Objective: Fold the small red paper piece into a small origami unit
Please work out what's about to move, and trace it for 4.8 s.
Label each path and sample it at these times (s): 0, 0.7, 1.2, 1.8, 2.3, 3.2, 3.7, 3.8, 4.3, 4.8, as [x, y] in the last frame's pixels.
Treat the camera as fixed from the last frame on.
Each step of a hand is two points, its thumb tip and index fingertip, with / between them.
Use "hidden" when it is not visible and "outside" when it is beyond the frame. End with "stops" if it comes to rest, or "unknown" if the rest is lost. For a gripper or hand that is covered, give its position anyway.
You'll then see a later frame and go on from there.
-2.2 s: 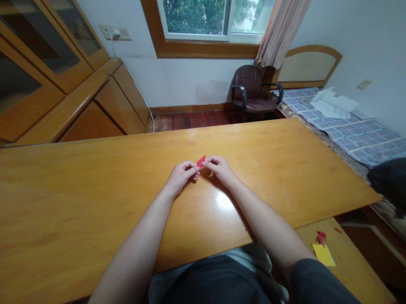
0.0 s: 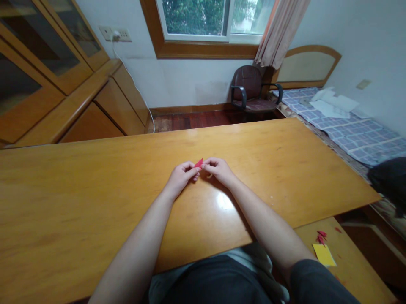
left hand: [201, 170]/[196, 173] [201, 170]/[196, 174] [201, 169]/[197, 173] [197, 166]/[195, 170] [197, 166]/[195, 167] [195, 165]/[194, 168] [194, 165]/[194, 169] [194, 165]/[194, 168] [196, 165]/[195, 168] [198, 166]/[197, 168]
right hand: [201, 167]/[202, 169] [201, 164]/[202, 168] [205, 161]/[206, 165] [205, 160]/[205, 156] [202, 165]/[201, 161] stops

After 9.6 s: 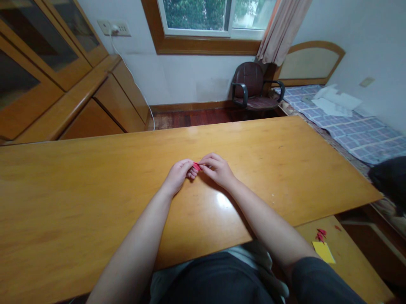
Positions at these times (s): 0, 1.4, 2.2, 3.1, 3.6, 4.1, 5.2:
right hand: [202, 166]/[198, 166] [201, 166]/[199, 164] [202, 165]/[202, 165] [202, 165]/[198, 164] [201, 168]/[196, 165] [203, 169]/[195, 164] [206, 160]/[207, 153]

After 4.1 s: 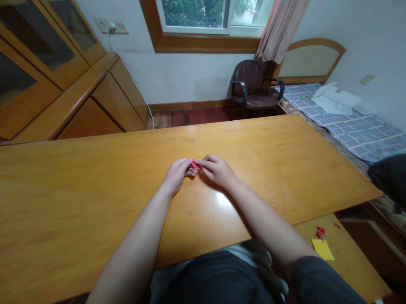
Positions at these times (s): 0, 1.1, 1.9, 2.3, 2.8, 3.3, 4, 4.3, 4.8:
left hand: [194, 160]/[195, 167] [198, 162]/[199, 165] [198, 163]/[196, 163] [201, 166]/[198, 164] [202, 169]/[202, 168] [199, 164]/[198, 164] [199, 163]/[194, 159] [198, 164]/[196, 160] [198, 164]/[199, 163]
right hand: [202, 168]/[194, 163] [205, 159]/[206, 152] [202, 163]/[203, 157] [202, 164]/[204, 161] [203, 163]/[205, 160] [203, 164]/[203, 161] stops

